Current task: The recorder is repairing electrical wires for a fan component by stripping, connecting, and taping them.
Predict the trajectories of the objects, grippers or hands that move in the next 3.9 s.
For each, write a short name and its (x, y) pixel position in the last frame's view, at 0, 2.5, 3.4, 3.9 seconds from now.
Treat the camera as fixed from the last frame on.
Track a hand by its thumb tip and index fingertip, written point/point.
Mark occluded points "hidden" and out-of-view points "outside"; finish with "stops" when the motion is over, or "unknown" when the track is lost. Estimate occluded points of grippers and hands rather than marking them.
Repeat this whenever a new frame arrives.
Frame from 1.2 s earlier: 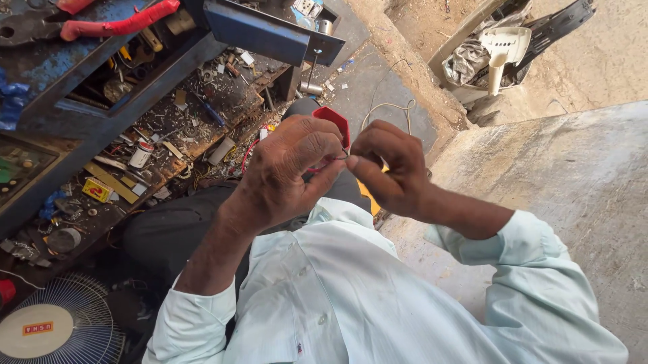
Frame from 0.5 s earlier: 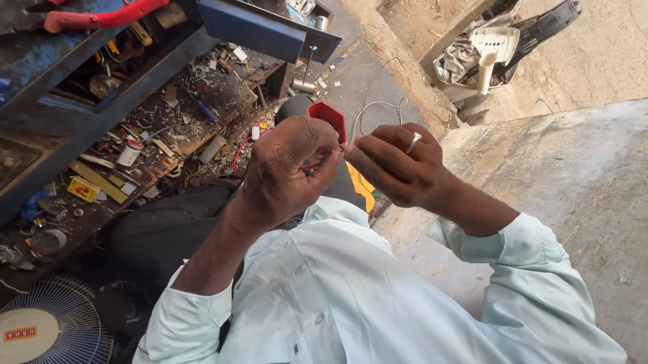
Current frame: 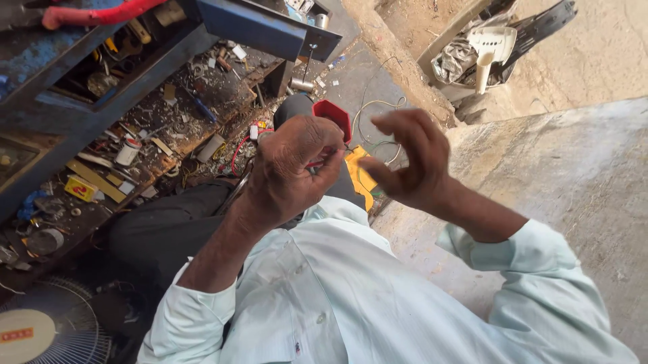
red hexagonal housing with wires: (332, 121) (268, 143) (282, 133) (280, 133)
red-handled pliers: (53, 12) hidden (352, 161) (356, 153)
left hand: (341, 150)/(335, 142) (287, 169)/(275, 161) (302, 161)/(290, 157) (292, 151)/(277, 155)
right hand: (363, 147)/(368, 130) (277, 57)/(256, 32) (406, 159)/(420, 139) (419, 146)/(422, 121)

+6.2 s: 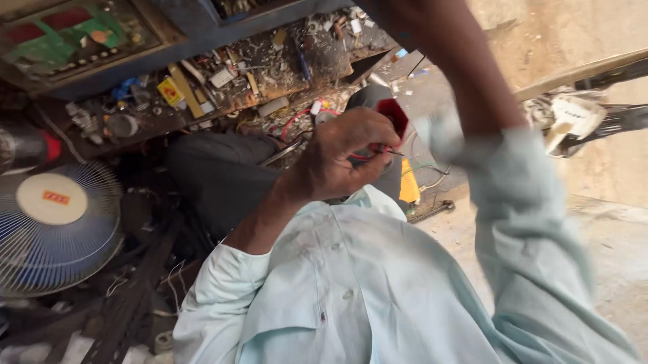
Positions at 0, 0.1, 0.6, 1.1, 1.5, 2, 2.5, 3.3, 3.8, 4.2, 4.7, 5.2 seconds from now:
red hexagonal housing with wires: (392, 119) (389, 121) (427, 120) (424, 117) (432, 116) (460, 133) (463, 129) stops
left hand: (390, 155)/(393, 142) (390, 146)/(391, 135) (423, 146)/(425, 136) (419, 138)/(421, 127) (429, 150)/(431, 134) (449, 156)/(462, 143) (443, 151)/(455, 141) (441, 155)/(445, 151) (438, 152)/(441, 148) (439, 159)/(440, 154) (447, 154)/(456, 135) (449, 165)/(454, 149)
right hand: (404, 16)/(393, 2) (414, 152)/(406, 142) (367, 205)/(360, 198) (311, 160)/(309, 143) (429, 156)/(444, 143) (446, 160)/(460, 155) (451, 156)/(460, 154) (448, 166)/(471, 145) (468, 163)/(478, 155) (450, 164)/(467, 162) (458, 167)/(464, 165) (463, 166)/(476, 166)

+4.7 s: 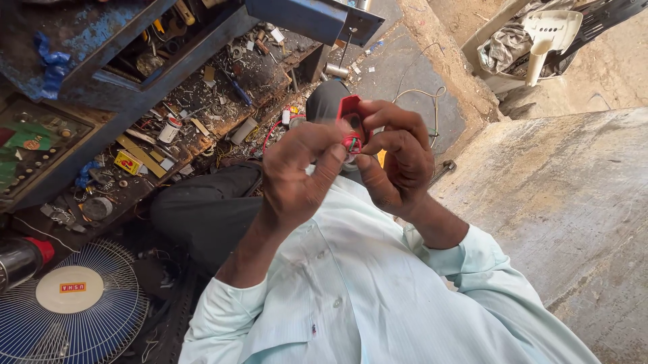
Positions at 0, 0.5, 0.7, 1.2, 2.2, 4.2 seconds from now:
red hexagonal housing with wires: (351, 119) (356, 117) (356, 120) (352, 117) (358, 140) (334, 163)
left hand: (340, 149)/(339, 128) (356, 155)/(350, 139) (351, 159)/(346, 139) (340, 154)/(338, 137) (338, 162)/(343, 158) (305, 178)/(309, 179)
right hand: (360, 155)/(367, 151) (368, 151)/(379, 147) (366, 154)/(380, 138) (367, 149)/(367, 138) (369, 166)/(376, 151) (276, 40)/(266, 5)

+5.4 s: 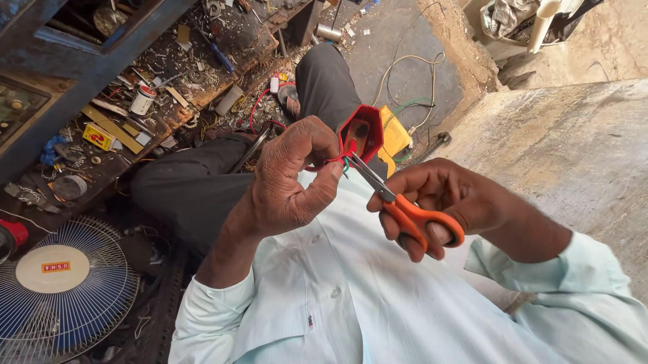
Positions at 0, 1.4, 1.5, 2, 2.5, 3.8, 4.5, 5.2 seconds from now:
red hexagonal housing with wires: (361, 133) (366, 128) (367, 133) (359, 144) (356, 156) (334, 116) (359, 108) (364, 100)
orange-handled scissors: (397, 203) (374, 191) (371, 191) (364, 207) (367, 208) (370, 209) (375, 197) (373, 188)
left hand: (335, 168)/(331, 157) (336, 160)/(337, 158) (334, 161)/(335, 161) (327, 169)/(330, 172) (330, 183)/(330, 184) (338, 175)/(335, 166) (345, 174)/(344, 167) (347, 174)/(349, 162)
right hand: (438, 241)/(377, 207) (404, 222)/(355, 185) (403, 226)/(350, 185) (380, 245)/(348, 206) (386, 247)/(349, 208) (396, 248)/(352, 204) (395, 237)/(356, 196) (394, 223)/(356, 187)

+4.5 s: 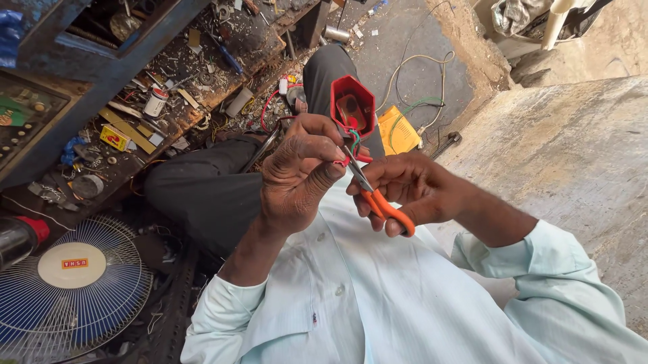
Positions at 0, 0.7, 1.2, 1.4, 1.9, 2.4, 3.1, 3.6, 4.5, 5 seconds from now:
red hexagonal housing with wires: (352, 106) (357, 98) (331, 110) (330, 119) (332, 126) (366, 127) (352, 110) (341, 98) (361, 94) (365, 90)
orange-handled scissors: (372, 194) (370, 186) outside hidden hidden hidden hidden hidden hidden hidden
left hand: (340, 170)/(339, 163) (342, 170)/(344, 158) (292, 117)/(299, 113) (290, 120)/(296, 116) (301, 129)/(303, 120) (281, 107)/(276, 96) (327, 133)/(323, 130) (319, 122)/(322, 124) (335, 117)/(332, 106) (345, 137)/(355, 116)
right hand: (391, 233)/(354, 194) (391, 219)/(354, 185) outside unknown

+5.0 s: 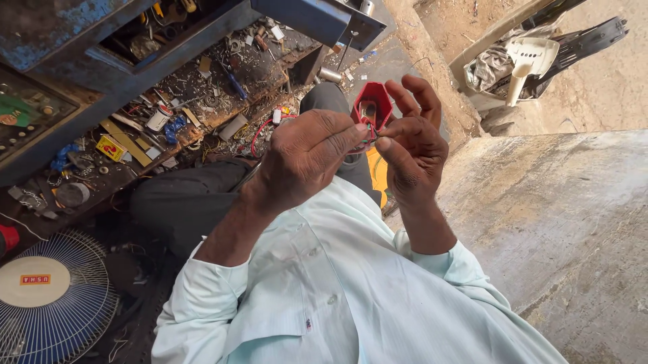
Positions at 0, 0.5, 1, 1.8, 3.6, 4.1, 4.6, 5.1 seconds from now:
red hexagonal housing with wires: (372, 108) (371, 112) (380, 102) (385, 109) (393, 112) (395, 118) (390, 112) (371, 113)
left hand: (351, 147)/(364, 127) (357, 140)/(355, 134) (374, 142)/(380, 128) (383, 149)/(382, 138) (240, 87)/(208, 58) (218, 53)/(173, 11) outside (284, 131)/(275, 104)
right hand: (379, 144)/(385, 136) (379, 147)/(384, 140) (391, 140)/(392, 135) (395, 139)/(408, 138) (416, 133)/(414, 130) (414, 144)/(414, 141) (406, 140)/(405, 141) (398, 134)/(394, 132)

